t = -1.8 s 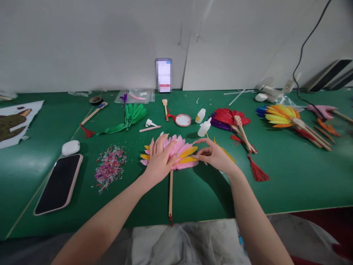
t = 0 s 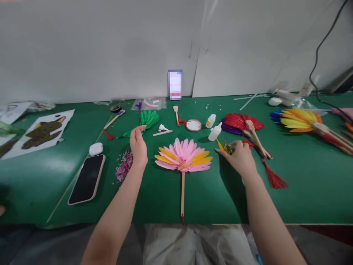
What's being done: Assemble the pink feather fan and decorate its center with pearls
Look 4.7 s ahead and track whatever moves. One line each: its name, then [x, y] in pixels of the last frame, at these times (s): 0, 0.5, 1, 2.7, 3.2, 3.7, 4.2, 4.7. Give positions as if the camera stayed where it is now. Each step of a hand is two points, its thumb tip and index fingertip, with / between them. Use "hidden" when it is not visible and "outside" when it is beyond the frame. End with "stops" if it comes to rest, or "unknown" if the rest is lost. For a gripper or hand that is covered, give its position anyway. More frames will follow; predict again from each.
yellow feather: [221, 146] [227, 154] [213, 158] [182, 152] [180, 152] [183, 155] [184, 158] [181, 156]
yellow feather: [226, 148] [228, 154] [216, 161] [183, 153] [180, 153] [184, 156] [185, 158] [182, 157]
left hand: [138, 130]/[144, 127] [139, 130]/[146, 130] [163, 134]/[168, 134] unknown
right hand: [218, 147]/[230, 146] [228, 143]/[232, 149] [218, 146]/[214, 143] [198, 135]/[191, 141] [194, 145]/[189, 134] [195, 145]/[191, 137] [197, 143]/[191, 141] [193, 146]/[190, 140]

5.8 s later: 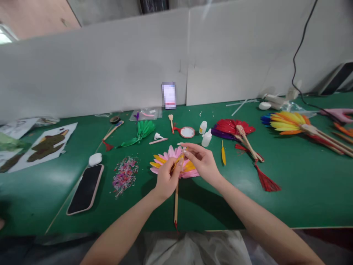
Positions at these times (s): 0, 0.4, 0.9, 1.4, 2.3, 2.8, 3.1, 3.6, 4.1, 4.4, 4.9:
yellow feather: [174, 166] [196, 238] hidden hidden hidden hidden hidden hidden outside outside outside
yellow feather: [175, 166] hidden hidden hidden hidden hidden hidden hidden hidden hidden outside
left hand: [181, 163]/[180, 171] [203, 237]/[196, 254] unknown
right hand: [184, 152]/[180, 147] [209, 231]/[203, 212] unknown

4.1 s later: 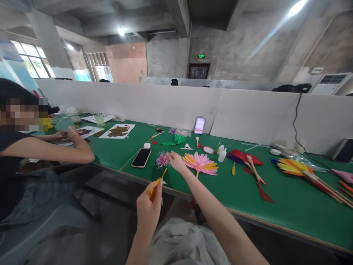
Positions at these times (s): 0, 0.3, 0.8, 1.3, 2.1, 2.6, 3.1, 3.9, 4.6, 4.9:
yellow feather: [156, 186] [160, 185] [178, 186] [198, 184] [201, 194] [207, 202] [217, 206] [224, 207] stops
yellow feather: [156, 187] [161, 188] [228, 189] [276, 203] stops
left hand: [163, 183]/[164, 182] [168, 183]/[169, 184] [189, 183]/[186, 178] [202, 175]/[209, 175] [211, 187]/[209, 189] [221, 196]/[211, 188] [227, 200]/[217, 192] [225, 202]/[217, 193] [229, 205]/[224, 198] [227, 202]/[222, 197]
right hand: [165, 154]/[165, 152] [176, 152]/[172, 152] [220, 175]/[212, 179] [211, 203]/[202, 201] [217, 203]/[213, 204] [228, 196]/[221, 194] [228, 200]/[223, 205] [232, 200]/[227, 204] [236, 200]/[229, 202] [237, 199]/[230, 203]

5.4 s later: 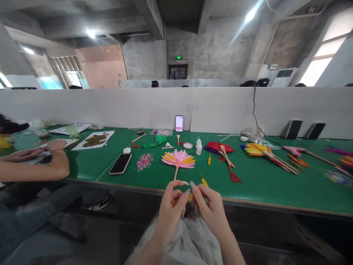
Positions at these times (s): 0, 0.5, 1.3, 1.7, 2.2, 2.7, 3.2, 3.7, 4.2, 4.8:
yellow feather: [189, 197] [184, 193] [183, 190] [184, 192] [184, 194] [184, 194] [195, 187] [194, 181] [192, 178] [185, 182]
left hand: [190, 190]/[184, 187] [180, 185]/[174, 179] [180, 186]/[175, 178] [187, 191]/[183, 191] [184, 189]/[182, 196] [182, 190]/[181, 196] [150, 177]/[151, 176] [148, 156]/[149, 164] [166, 162]/[171, 167] [184, 177]/[183, 184]
right hand: [193, 187]/[195, 203] [195, 188]/[195, 201] [198, 186]/[201, 208] [198, 190]/[202, 209] [198, 193]/[202, 212] [198, 195]/[200, 213] [217, 191]/[216, 210] [212, 183]/[214, 204] [206, 180]/[208, 199] [198, 183]/[201, 202]

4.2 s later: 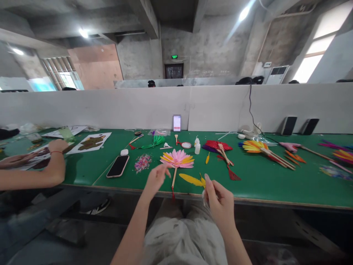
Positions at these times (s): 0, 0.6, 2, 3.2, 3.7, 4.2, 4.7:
yellow feather: [191, 180] [184, 184] [187, 187] [188, 188] [191, 185] [183, 189] [177, 170]
left hand: [165, 164]/[169, 168] [183, 179]/[182, 186] [188, 185]/[185, 193] [185, 184]/[185, 189] [167, 173]/[174, 180] [189, 193]/[188, 187] [179, 170]/[177, 175]
right hand: [206, 181]/[208, 200] [198, 184]/[202, 204] [202, 185]/[205, 205] [203, 187]/[207, 209] [209, 183]/[210, 205] [200, 180]/[200, 201] [178, 183]/[181, 199]

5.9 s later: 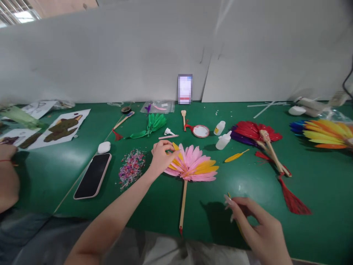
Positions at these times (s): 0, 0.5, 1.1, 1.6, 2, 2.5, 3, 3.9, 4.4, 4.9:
yellow feather: [236, 214] [236, 214] [236, 214] [236, 214] [236, 214] [236, 214] [236, 214] [239, 227] [239, 211] [218, 173]
left hand: [178, 151]/[175, 153] [177, 156]/[173, 154] [169, 144]/[169, 146] [175, 148]/[173, 150] [176, 150]/[173, 151] [168, 141]/[167, 138] [154, 138]/[161, 138] [228, 218]/[232, 203] [229, 213]/[221, 208] [216, 195]/[204, 195]
right hand: [231, 204]/[229, 205] [231, 193]/[231, 194] [226, 203]/[240, 200] [214, 200]/[219, 190] [222, 203]/[238, 204] [230, 200]/[237, 209] [223, 205]/[238, 212] [250, 211]/[244, 216] [245, 206]/[243, 196] [214, 172]/[218, 181]

